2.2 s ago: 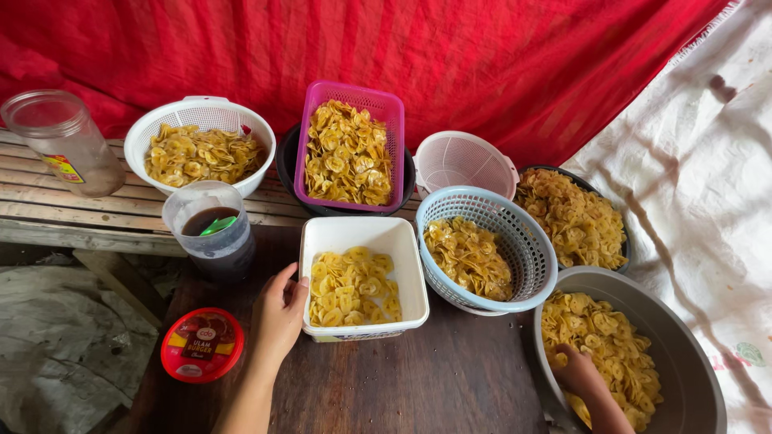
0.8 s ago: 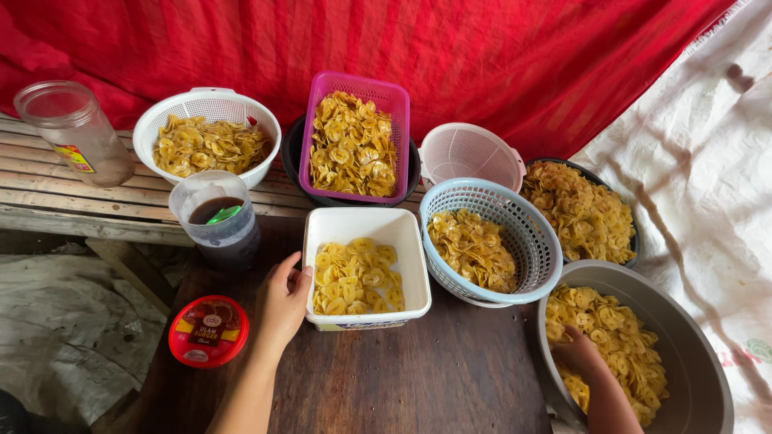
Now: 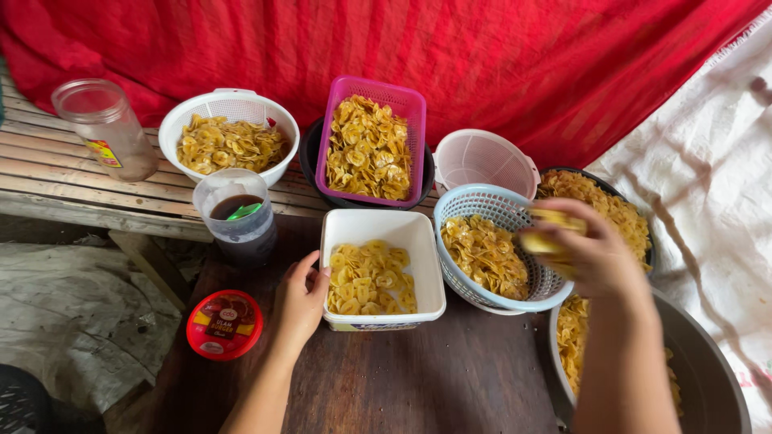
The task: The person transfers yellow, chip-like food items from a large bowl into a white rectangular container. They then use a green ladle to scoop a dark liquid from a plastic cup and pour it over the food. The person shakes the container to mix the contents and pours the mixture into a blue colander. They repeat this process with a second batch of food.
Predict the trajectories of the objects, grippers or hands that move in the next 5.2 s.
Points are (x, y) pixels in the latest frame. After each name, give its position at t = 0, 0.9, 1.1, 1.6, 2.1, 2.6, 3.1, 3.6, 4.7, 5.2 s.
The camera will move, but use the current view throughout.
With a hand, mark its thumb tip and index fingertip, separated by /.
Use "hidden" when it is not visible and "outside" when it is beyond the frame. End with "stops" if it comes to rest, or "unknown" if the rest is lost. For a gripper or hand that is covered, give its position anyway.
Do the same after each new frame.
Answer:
translucent plastic cup of dark liquid: (238, 217) (250, 225) (250, 228) (283, 240) (293, 243) (304, 245) (299, 233) stops
green plastic ladle: (244, 212) (244, 212) (244, 212) (290, 247) (306, 241) (330, 229) (398, 243) (356, 218) (330, 233) (399, 246)
left hand: (333, 276)/(326, 261) (230, 217)/(223, 217) (229, 215)/(220, 214) (254, 234)/(249, 239) (275, 234)/(270, 240) (273, 227)/(269, 234) (279, 232)/(274, 239) stops
right hand: (553, 228)/(549, 215) (266, 211)/(267, 198) (262, 223)/(284, 211) (313, 229)/(306, 227) (359, 230)/(351, 229) (391, 226)/(382, 225) (448, 252)/(443, 243) (419, 226)/(413, 215) (389, 225)/(381, 225) (444, 253)/(439, 246)

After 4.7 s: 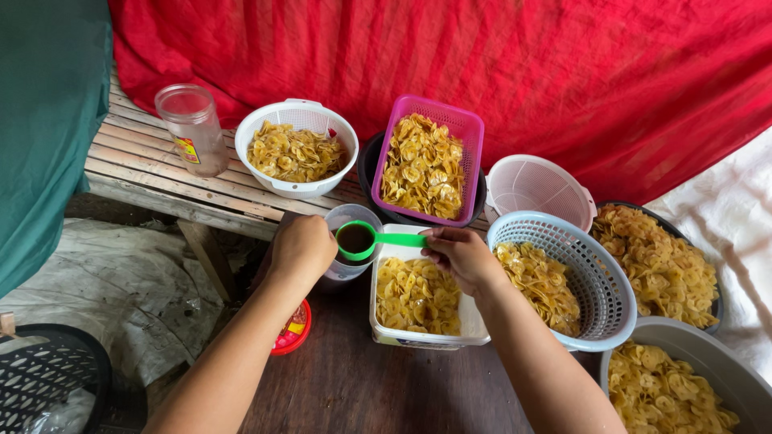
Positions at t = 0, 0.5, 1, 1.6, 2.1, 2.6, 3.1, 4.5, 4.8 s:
white rectangular plastic container: (429, 288) (429, 288) (429, 288) (429, 288) (429, 288) (429, 288) (429, 288) (413, 265) (410, 258)
translucent plastic cup of dark liquid: (349, 245) (347, 240) (350, 242) (346, 239) (347, 240) (346, 241) (334, 246) (281, 230) (281, 230)
green plastic ladle: (374, 239) (443, 259) (432, 219) (354, 241) (410, 232) (432, 251) (350, 242) (287, 228) (287, 228)
left hand: (323, 233)/(318, 239) (327, 230)/(319, 238) (323, 231)/(318, 239) (325, 232)/(320, 239) (324, 232)/(318, 239) (324, 230)/(318, 238) (294, 222)/(289, 226) (359, 260)/(356, 256) (355, 258)/(353, 246)
right hand: (432, 236)/(423, 235) (486, 270)/(481, 263) (486, 243)/(483, 227) (393, 231)/(389, 230) (473, 236)/(464, 236) (475, 281)/(467, 266) (393, 238)/(394, 223) (466, 292)/(477, 257) (462, 291)/(473, 256)

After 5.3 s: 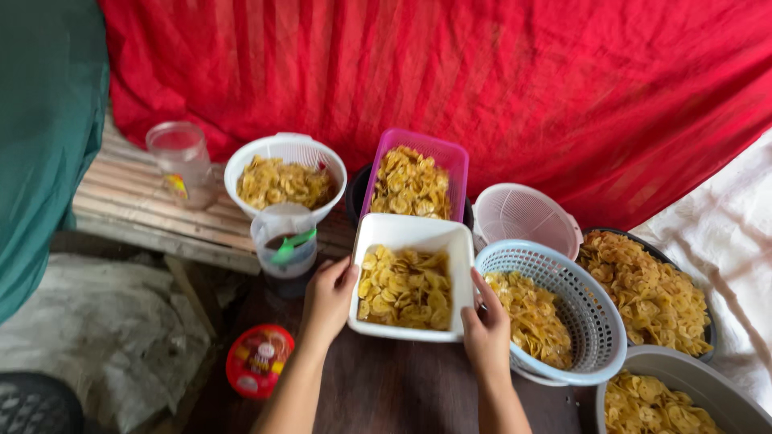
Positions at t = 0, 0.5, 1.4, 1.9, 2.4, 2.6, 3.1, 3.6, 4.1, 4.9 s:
white rectangular plastic container: (411, 277) (402, 283) (401, 265) (410, 266) (410, 266) (404, 280) (399, 289) stops

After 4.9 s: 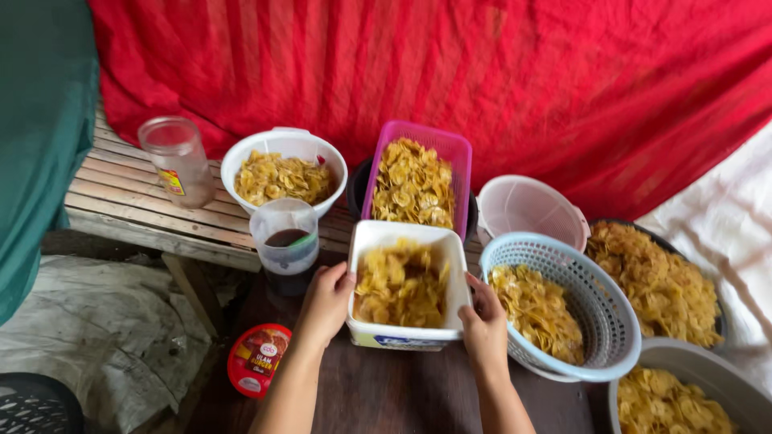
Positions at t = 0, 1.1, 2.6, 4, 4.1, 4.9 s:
white rectangular plastic container: (407, 285) (411, 272) (408, 286) (415, 258) (407, 286) (405, 282)

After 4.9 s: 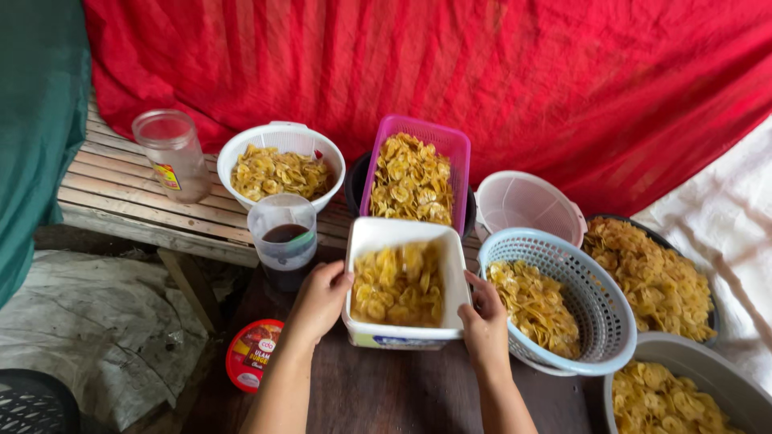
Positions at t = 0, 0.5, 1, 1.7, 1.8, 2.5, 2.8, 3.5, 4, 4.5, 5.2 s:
white rectangular plastic container: (405, 282) (407, 272) (409, 260) (415, 269) (411, 264) (415, 263) (413, 257) (409, 286) (408, 292) (405, 280) (416, 255)

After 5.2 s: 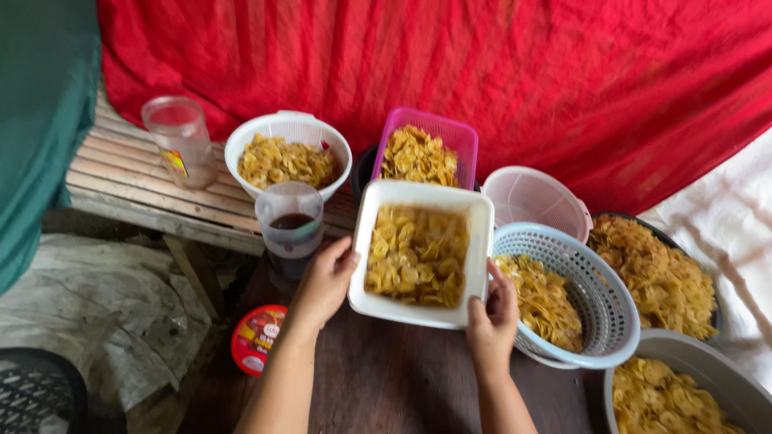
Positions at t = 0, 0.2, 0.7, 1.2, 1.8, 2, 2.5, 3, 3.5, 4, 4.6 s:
white rectangular plastic container: (421, 253) (418, 276) (411, 278) (410, 281) (416, 275) (412, 280) (414, 267) (422, 254) (419, 258) (419, 263) (419, 257)

